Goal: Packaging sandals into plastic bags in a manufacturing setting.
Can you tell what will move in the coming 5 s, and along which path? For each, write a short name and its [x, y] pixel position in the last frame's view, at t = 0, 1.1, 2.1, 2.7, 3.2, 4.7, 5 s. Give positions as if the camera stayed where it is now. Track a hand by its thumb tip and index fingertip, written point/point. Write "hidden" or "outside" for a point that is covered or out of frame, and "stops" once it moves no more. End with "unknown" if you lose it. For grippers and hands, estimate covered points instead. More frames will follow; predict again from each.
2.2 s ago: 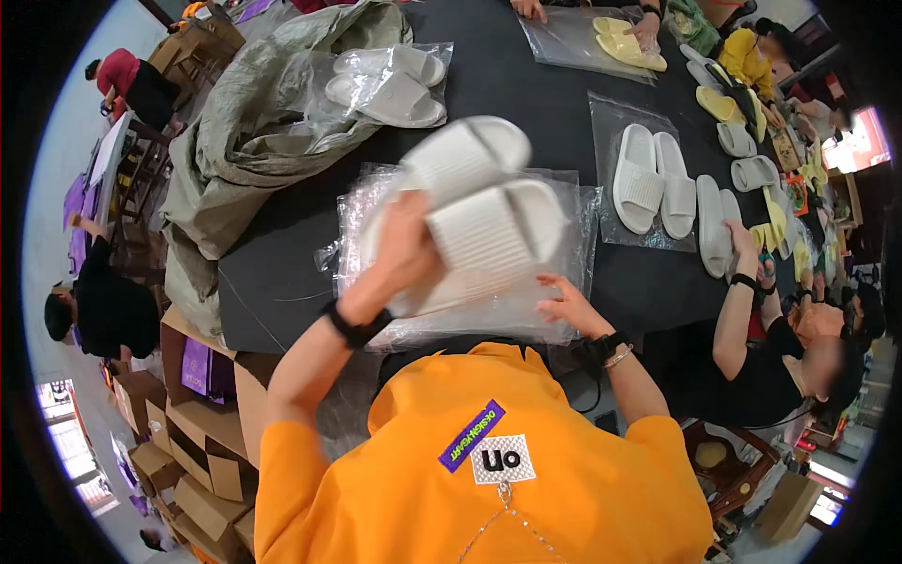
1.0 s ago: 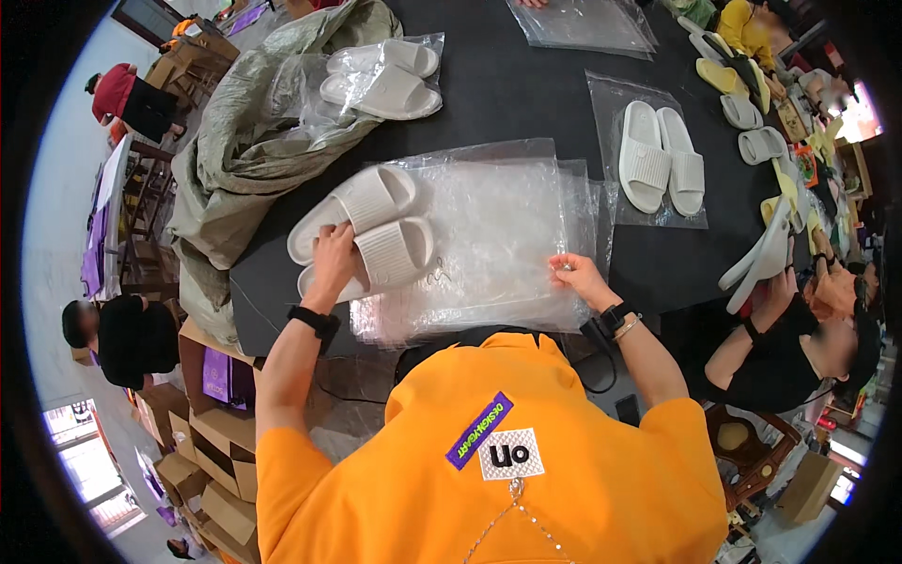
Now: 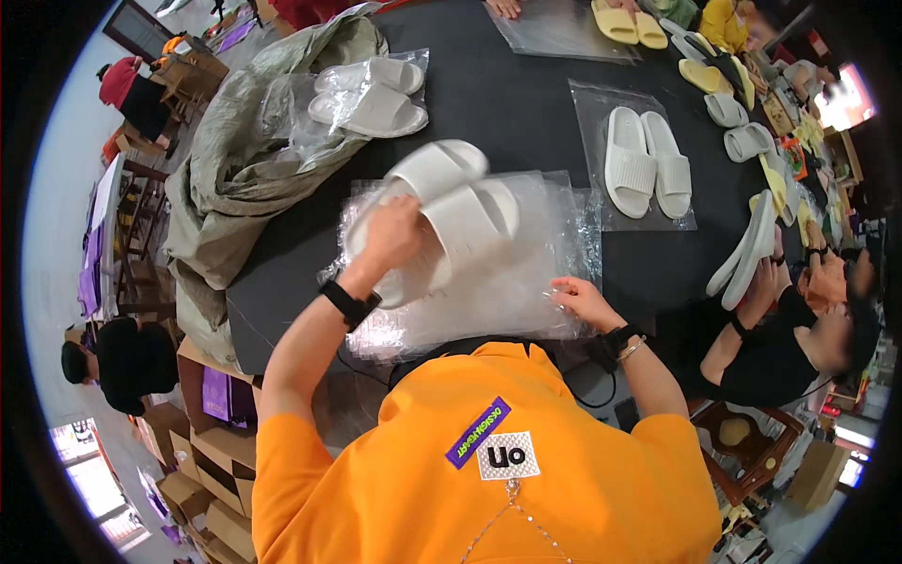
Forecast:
pair of white sandals: [434, 221] [644, 175] [674, 162] stops
pair of white sandals: [369, 96] [369, 96] [369, 96] [369, 96] [369, 96] [493, 268] [493, 266]
clear plastic bag: [351, 103] [351, 103] [351, 103] [351, 103] [351, 103] [466, 272] [468, 273]
large green woven sack: [247, 162] [247, 162] [247, 162] [228, 170] [237, 154] [333, 105] [333, 105]
left hand: [417, 226]/[417, 216] [463, 248]/[471, 230] [448, 297]/[447, 269] [329, 164]/[324, 153] [289, 126]/[263, 124] [379, 307]/[404, 306] [450, 283]/[458, 256]
right hand: [557, 299]/[552, 286] [672, 216]/[675, 207] [547, 260]/[536, 229] [540, 291]/[532, 267] [581, 293]/[583, 275] [556, 268]/[566, 240] [556, 256]/[566, 236]

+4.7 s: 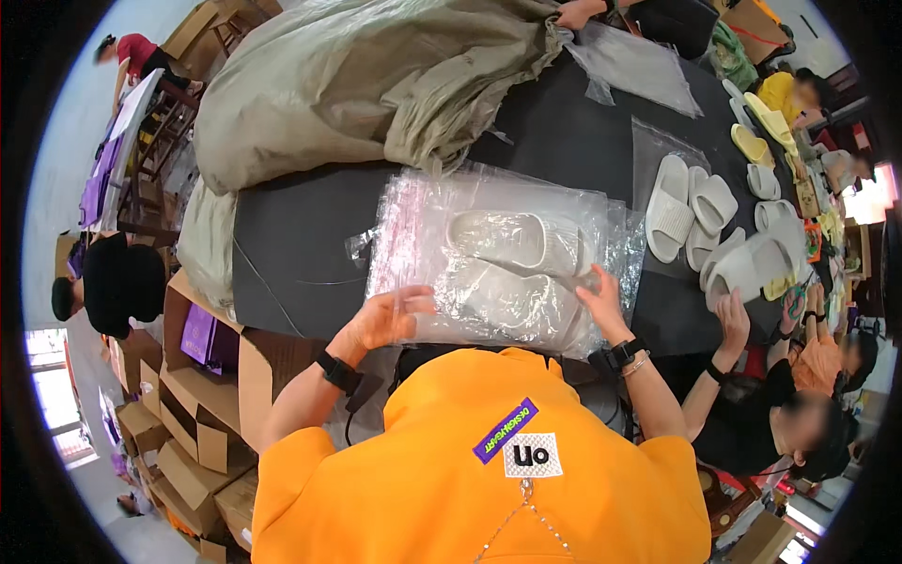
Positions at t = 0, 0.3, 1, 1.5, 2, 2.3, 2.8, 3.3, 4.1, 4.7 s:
pair of white sandals: [517, 275] [518, 274] [497, 272] [478, 270] [309, 232] [504, 214] [511, 235] [486, 218] [376, 257] [535, 269]
left hand: [412, 291]/[434, 294] [484, 282]/[499, 257] [511, 280]/[510, 267] [471, 281]/[480, 261] [303, 236]/[297, 212] [494, 223]/[496, 206] [513, 243]/[514, 231] [491, 228]/[491, 219] [368, 268]/[370, 253] [527, 285]/[547, 274]
right hand: [582, 289]/[596, 265] [586, 279]/[597, 262] [578, 276]/[575, 277] [602, 262]/[599, 265] [610, 283]/[611, 275] [585, 280]/[591, 260] [593, 308]/[604, 294] [580, 334]/[585, 335] [589, 326]/[596, 321] [584, 311]/[592, 278]

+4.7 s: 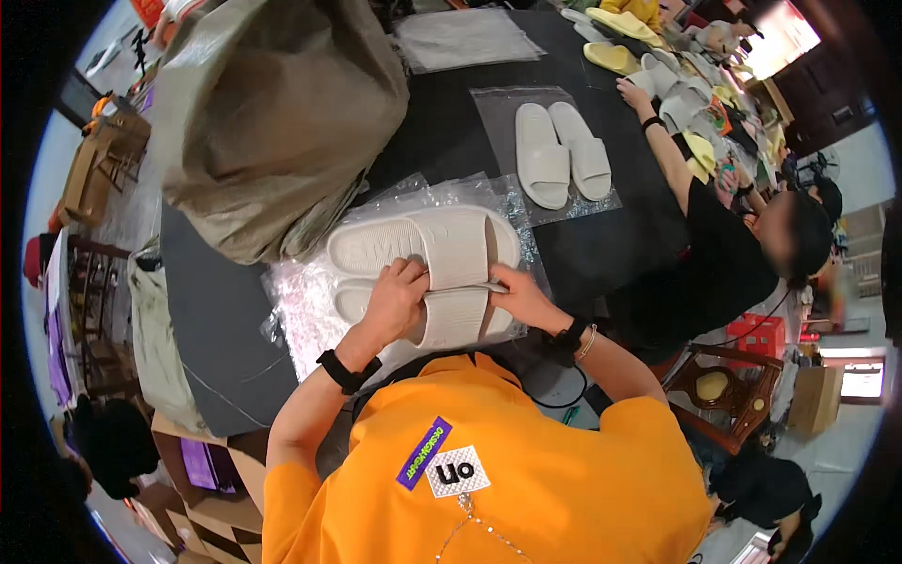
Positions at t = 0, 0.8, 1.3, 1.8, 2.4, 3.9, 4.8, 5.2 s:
pair of white sandals: [427, 276] [589, 148] [589, 148] [589, 148] hidden hidden hidden hidden
bagged pair of pink sandals: hidden hidden hidden hidden hidden [242, 148] [356, 272] [366, 306]
left hand: [416, 296]/[429, 279] [347, 293]/[342, 277] [308, 288]/[281, 283] [323, 276]/[300, 250] [297, 285]/[268, 290] [257, 221]/[234, 201] [353, 272]/[351, 272] [308, 271]/[293, 263]
right hand: [485, 296]/[479, 261] [538, 216]/[543, 202] [487, 251]/[492, 225] [480, 255]/[490, 221] [488, 250]/[514, 216] [470, 295]/[466, 266] [451, 268]/[447, 235] [480, 248]/[485, 226]

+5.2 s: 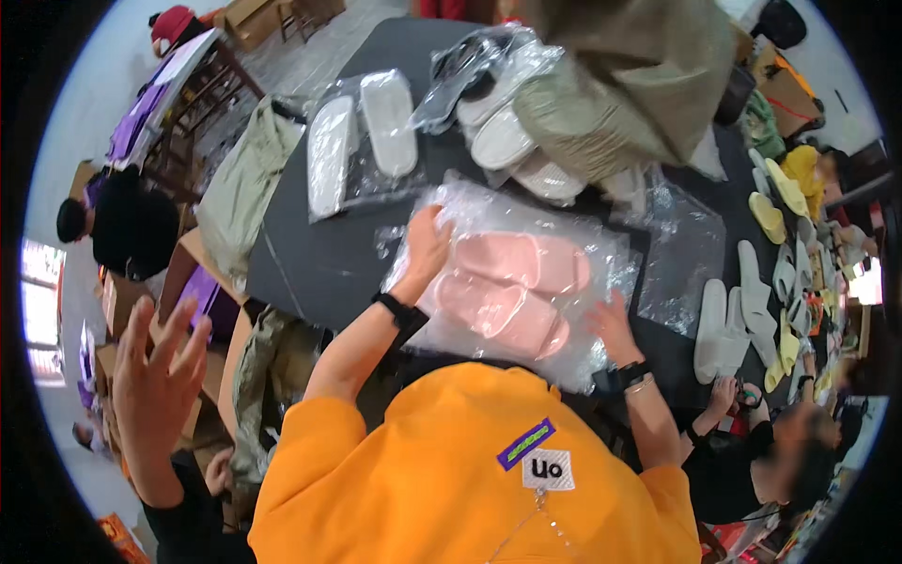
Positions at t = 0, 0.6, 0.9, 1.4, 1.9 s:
bagged pair of pink sandals: [510, 292] [533, 291] stops
large green woven sack: [627, 85] [447, 1] [289, 53] [183, 119] [113, 450]
left hand: [454, 225]/[444, 210] [485, 165]/[454, 136] [406, 197]/[395, 177] [185, 188]/[170, 179] [369, 242]/[368, 232]
right hand: [597, 305]/[608, 290] [630, 82]/[668, 75] [414, 195]/[394, 166] [304, 353]/[249, 280] [589, 258]/[583, 238]

